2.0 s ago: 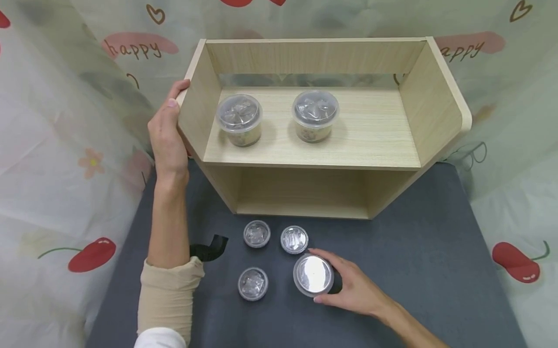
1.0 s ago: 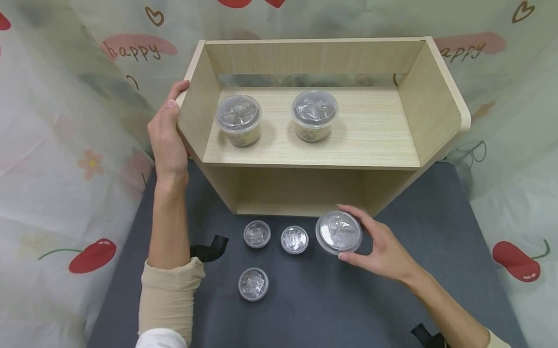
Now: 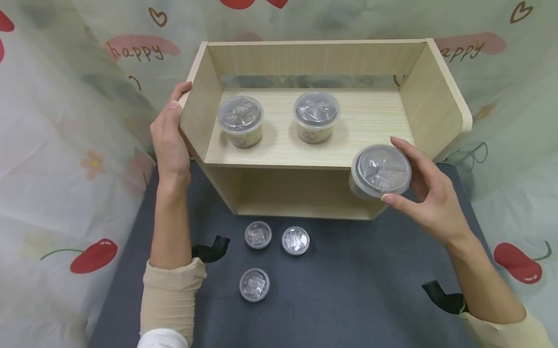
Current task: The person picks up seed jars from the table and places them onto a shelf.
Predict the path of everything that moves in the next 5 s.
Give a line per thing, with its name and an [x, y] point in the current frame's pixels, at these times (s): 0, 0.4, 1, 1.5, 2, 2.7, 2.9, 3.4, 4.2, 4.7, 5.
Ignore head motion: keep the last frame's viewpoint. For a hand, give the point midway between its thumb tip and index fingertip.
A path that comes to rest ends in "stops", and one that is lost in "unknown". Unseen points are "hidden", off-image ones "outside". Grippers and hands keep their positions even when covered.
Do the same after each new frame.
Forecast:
large clear lidded seed jar: [381, 172] [386, 146] [376, 129] [373, 124] stops
left hand: [187, 97] [186, 97] [187, 98] [186, 98] [186, 98] [184, 100] [183, 107] [175, 135] [198, 174] [221, 200] [229, 212]
right hand: [384, 171] [389, 147] [378, 128] [377, 123] [382, 117] [397, 107] [403, 105] [434, 101] [452, 103] stops

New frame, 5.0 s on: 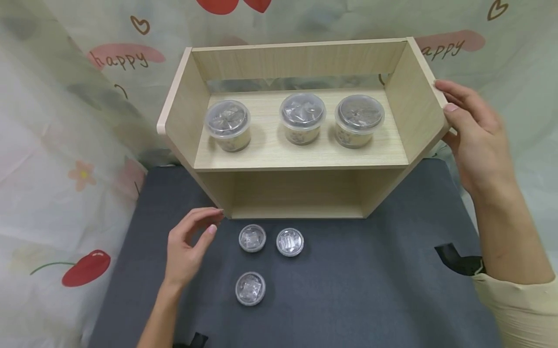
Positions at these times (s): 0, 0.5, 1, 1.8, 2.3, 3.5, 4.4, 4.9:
small clear lidded seed jar: [250, 289] [250, 289] [250, 289] [250, 289] [250, 289] [251, 288] [252, 281] [253, 273]
left hand: [220, 217] [229, 233] [238, 249] [252, 270] [258, 280] [259, 283] [258, 273] [259, 268]

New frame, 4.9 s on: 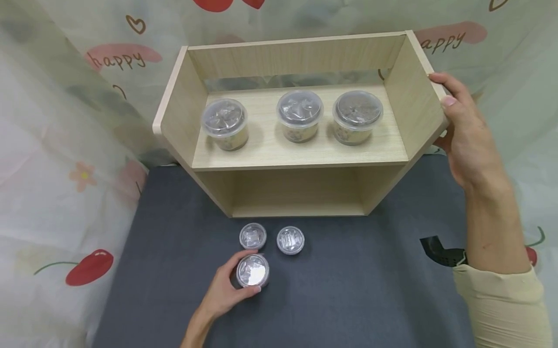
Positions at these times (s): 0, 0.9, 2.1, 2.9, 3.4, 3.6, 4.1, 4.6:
small clear lidded seed jar: [252, 272] [249, 250] [247, 220] [249, 205] stops
left hand: [259, 266] [252, 245] [248, 216] [249, 204] stops

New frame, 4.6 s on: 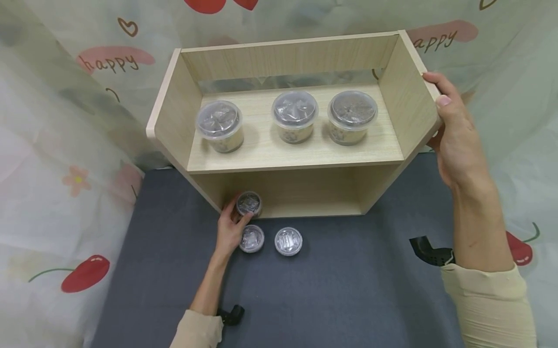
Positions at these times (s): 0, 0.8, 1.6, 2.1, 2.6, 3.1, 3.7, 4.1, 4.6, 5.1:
left hand: [248, 203] [247, 202] [243, 205] [240, 213] [244, 223] [251, 232] stops

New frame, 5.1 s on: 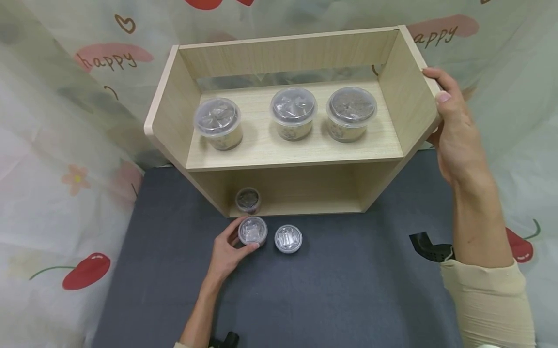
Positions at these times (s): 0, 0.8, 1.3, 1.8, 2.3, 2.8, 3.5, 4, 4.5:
small clear lidded seed jar: [252, 232] [260, 220] [269, 212] [275, 205] [283, 201] [290, 199] stops
left hand: [254, 228] [261, 216] [270, 209] [275, 203] [284, 198] [289, 196] stops

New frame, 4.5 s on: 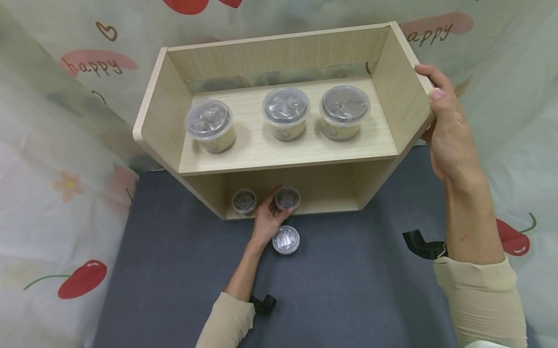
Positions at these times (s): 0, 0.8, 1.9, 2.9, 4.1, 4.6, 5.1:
small clear lidded seed jar: [285, 240] [285, 240] [285, 240] [285, 239] [289, 237] [300, 233] [312, 229]
left hand: [286, 197] [283, 197] [275, 214] [289, 235] [293, 233] [305, 230] [314, 225]

